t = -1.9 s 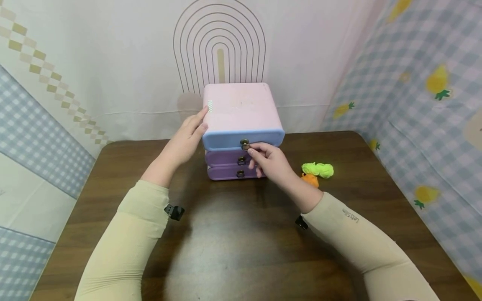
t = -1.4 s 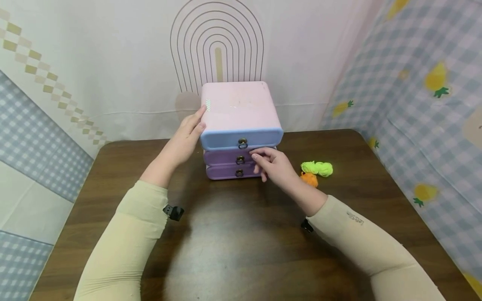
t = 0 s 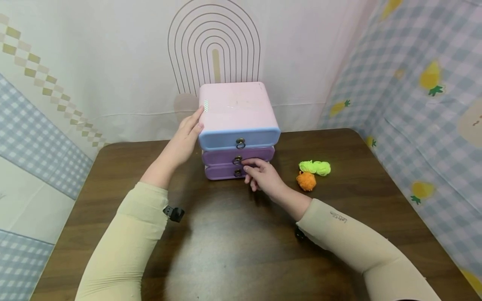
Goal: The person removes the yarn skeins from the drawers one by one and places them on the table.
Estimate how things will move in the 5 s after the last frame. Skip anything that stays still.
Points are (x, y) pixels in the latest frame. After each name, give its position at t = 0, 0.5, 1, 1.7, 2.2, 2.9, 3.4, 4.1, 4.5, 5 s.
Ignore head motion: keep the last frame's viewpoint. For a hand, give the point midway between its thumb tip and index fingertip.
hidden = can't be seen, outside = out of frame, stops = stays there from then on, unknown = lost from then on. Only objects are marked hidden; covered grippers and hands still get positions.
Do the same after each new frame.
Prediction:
purple middle drawer: (238, 156) (238, 156) (238, 156) (239, 159) (240, 165) (242, 173) (242, 177) stops
right hand: (244, 165) (242, 165) (240, 165) (242, 170) (245, 181) (248, 197) (247, 207) (247, 216) (247, 216) (255, 219)

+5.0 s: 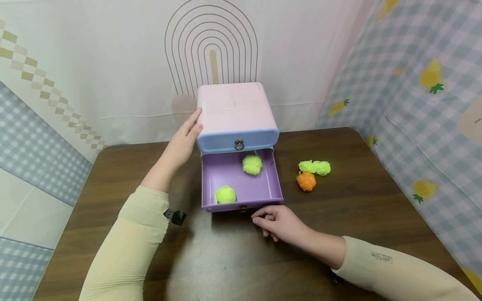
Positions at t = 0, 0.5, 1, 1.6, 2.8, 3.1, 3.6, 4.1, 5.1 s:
neon green yarn ball: (252, 165) (252, 165) (252, 165) (252, 165) (249, 170) (248, 173) (247, 172) (254, 166) (308, 167)
right hand: (254, 220) (278, 209) (278, 181) (261, 167) (254, 170) (254, 172) (253, 170) (259, 166) (315, 167)

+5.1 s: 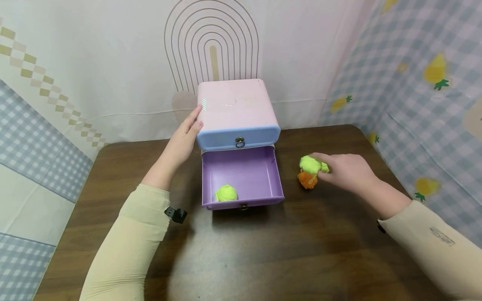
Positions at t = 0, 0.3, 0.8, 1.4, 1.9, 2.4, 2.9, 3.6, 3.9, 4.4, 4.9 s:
neon green yarn ball: (310, 165) (326, 173) (329, 180) stops
right hand: (316, 165) (332, 173) (335, 179) (334, 180) (335, 176) (321, 170) (285, 171) (239, 188) (232, 191) (228, 195) (233, 192)

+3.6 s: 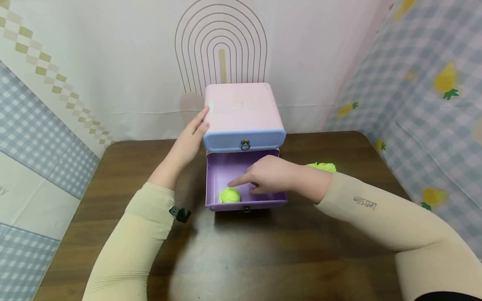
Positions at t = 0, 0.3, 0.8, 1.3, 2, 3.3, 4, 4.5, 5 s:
neon green yarn ball: (230, 196) (230, 196) (230, 197) (234, 192) (250, 173) (334, 201) (340, 202) stops
right hand: (243, 190) (235, 192) (232, 196) (237, 193) (252, 176) (335, 201) (342, 201) (344, 201) (337, 203)

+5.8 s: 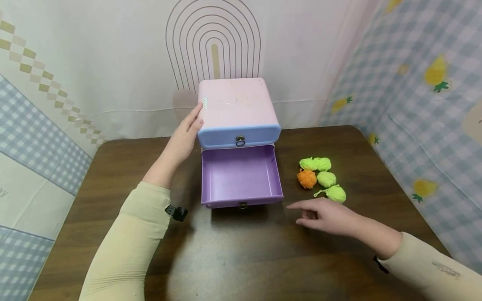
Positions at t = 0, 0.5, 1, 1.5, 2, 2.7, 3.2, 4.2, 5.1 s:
purple middle drawer: (241, 176) (241, 176) (241, 176) (241, 176) (242, 176) (242, 176) (241, 173) (241, 164) (238, 154)
right hand: (293, 215) (262, 220) (249, 218) (249, 217) (244, 214) (245, 211) (245, 200) (244, 177) (241, 161)

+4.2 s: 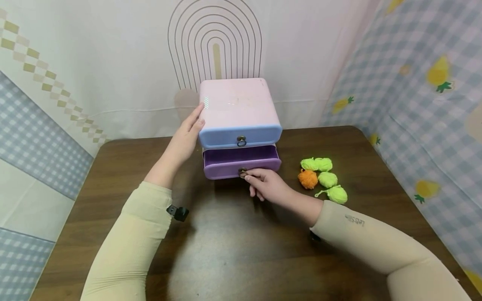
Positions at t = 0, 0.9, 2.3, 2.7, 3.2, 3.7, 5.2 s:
purple middle drawer: (242, 164) (240, 154) stops
purple bottom drawer: hidden (238, 169) (238, 169) (238, 169) (238, 168) (238, 169) (240, 179)
right hand: (245, 177) (242, 161) (244, 177) (242, 177) (241, 176) (240, 174) (243, 194)

